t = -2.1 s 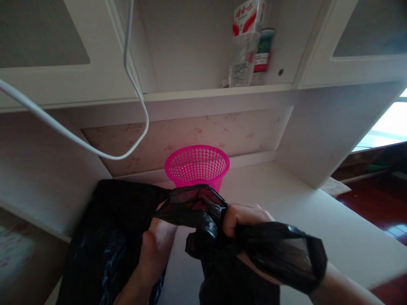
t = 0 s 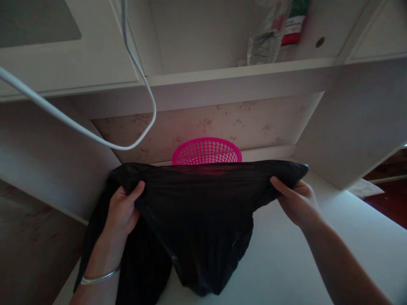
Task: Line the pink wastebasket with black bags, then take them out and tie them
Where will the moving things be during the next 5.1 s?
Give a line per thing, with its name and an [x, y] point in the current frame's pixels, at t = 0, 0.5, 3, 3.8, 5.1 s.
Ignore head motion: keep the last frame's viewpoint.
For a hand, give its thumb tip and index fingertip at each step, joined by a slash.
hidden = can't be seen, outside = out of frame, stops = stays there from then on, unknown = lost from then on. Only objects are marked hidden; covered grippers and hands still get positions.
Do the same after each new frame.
filled black plastic bag: [205, 220] [209, 228] [201, 239] [202, 253] [213, 246]
left hand: [147, 181]/[141, 176] [137, 192]/[133, 184] [129, 210]/[94, 186] [150, 197]/[152, 197] [184, 236]/[194, 207]
right hand: [269, 176]/[270, 172] [287, 181]/[292, 172] [263, 191]/[288, 164] [271, 192]/[261, 201] [256, 224]/[242, 197]

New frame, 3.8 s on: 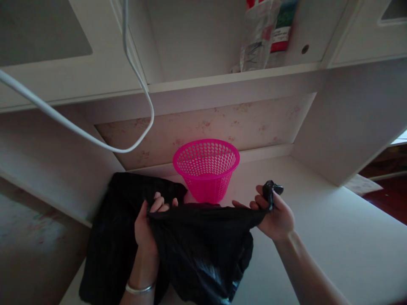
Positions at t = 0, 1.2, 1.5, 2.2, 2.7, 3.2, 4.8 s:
filled black plastic bag: [203, 247] [214, 242] [218, 245] [222, 249] [220, 251] [226, 246] [222, 250]
left hand: [153, 197]/[155, 196] [186, 232]/[195, 206] [200, 220]/[209, 214] [214, 207]/[216, 226] [209, 244]/[198, 237] [208, 209]/[215, 213] [222, 226]/[223, 221]
right hand: [267, 188]/[258, 197] [254, 219]/[241, 195] [248, 237]/[232, 214] [231, 221]/[227, 223] [234, 226]/[227, 224] [230, 228]/[225, 231] [235, 220]/[221, 226]

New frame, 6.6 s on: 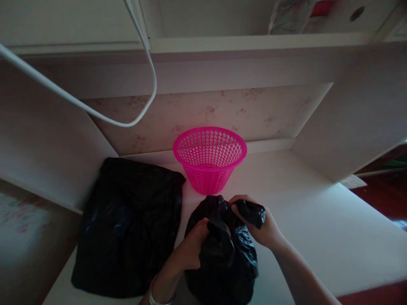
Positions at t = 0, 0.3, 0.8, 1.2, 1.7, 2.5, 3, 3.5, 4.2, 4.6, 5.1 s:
filled black plastic bag: [224, 252] [222, 254] [220, 259] [225, 259] [225, 258] [231, 253] [232, 251] [232, 249] [233, 248] [235, 249] [231, 249]
left hand: [227, 241]/[226, 237] [224, 231]/[223, 220] [221, 240]/[228, 232] [221, 232]/[229, 224] [222, 249]/[237, 237] [230, 261]/[237, 258] [228, 256]/[238, 252] [223, 251]/[233, 249] [223, 249]/[230, 247] [225, 252]/[234, 253] [226, 252]/[238, 246]
right hand: [231, 209]/[228, 207] [251, 236]/[234, 236] [225, 243]/[218, 226] [231, 226]/[221, 215] [234, 227]/[221, 213] [237, 228]/[235, 230] [243, 217]/[235, 217] [260, 210]/[256, 201] [258, 193]/[253, 194] [243, 200]/[240, 198] [236, 204]/[227, 211]

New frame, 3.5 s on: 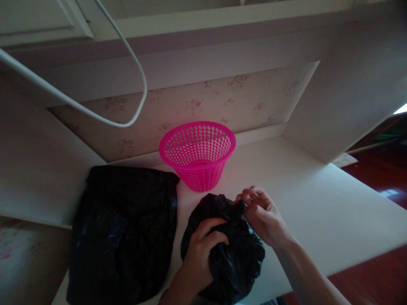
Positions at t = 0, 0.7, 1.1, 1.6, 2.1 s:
left hand: [219, 249]/[228, 246] [219, 247]/[225, 245] [220, 251]/[229, 251] [222, 250]/[232, 243] [234, 285]/[244, 279]
right hand: [251, 204]/[247, 195] [249, 186]/[245, 187] [235, 195]/[232, 194] [227, 201]/[221, 207] [223, 191]/[230, 202]

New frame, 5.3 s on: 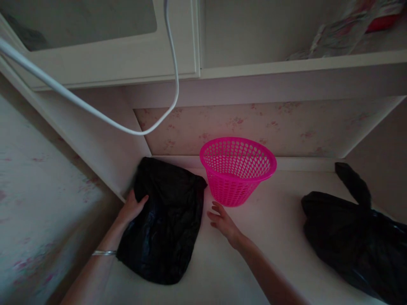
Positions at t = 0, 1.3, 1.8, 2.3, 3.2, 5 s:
pink plastic wastebasket: [237, 169] [260, 173] [256, 204] [216, 200] hidden hidden
empty black plastic bag: [163, 220] hidden [214, 148] [262, 229] [251, 223] [239, 211]
right hand: [208, 212]/[210, 203] [247, 193]/[243, 187] [262, 245]/[255, 238] [300, 162]/[278, 156] [319, 219]/[311, 198] [265, 188]/[263, 187]

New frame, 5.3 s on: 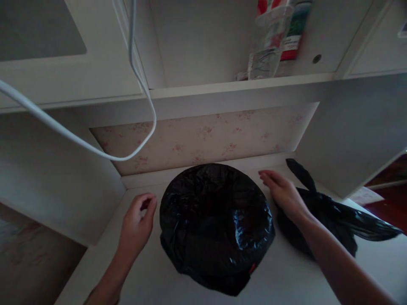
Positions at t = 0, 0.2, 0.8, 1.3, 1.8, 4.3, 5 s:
empty black plastic bag: [216, 227] [216, 227] [216, 221] [210, 220] [211, 238] [209, 235] [214, 236]
left hand: [163, 204]/[161, 201] [202, 280]/[201, 221] [166, 244]/[184, 264] [216, 297]/[216, 250] [143, 228]/[174, 231] [141, 242]/[171, 233] [184, 269]/[171, 282]
right hand: [257, 177]/[253, 176] [239, 236]/[226, 195] outside/[218, 287] outside/[209, 260] outside/[214, 269] outside/[212, 266] [250, 283]/[249, 295]

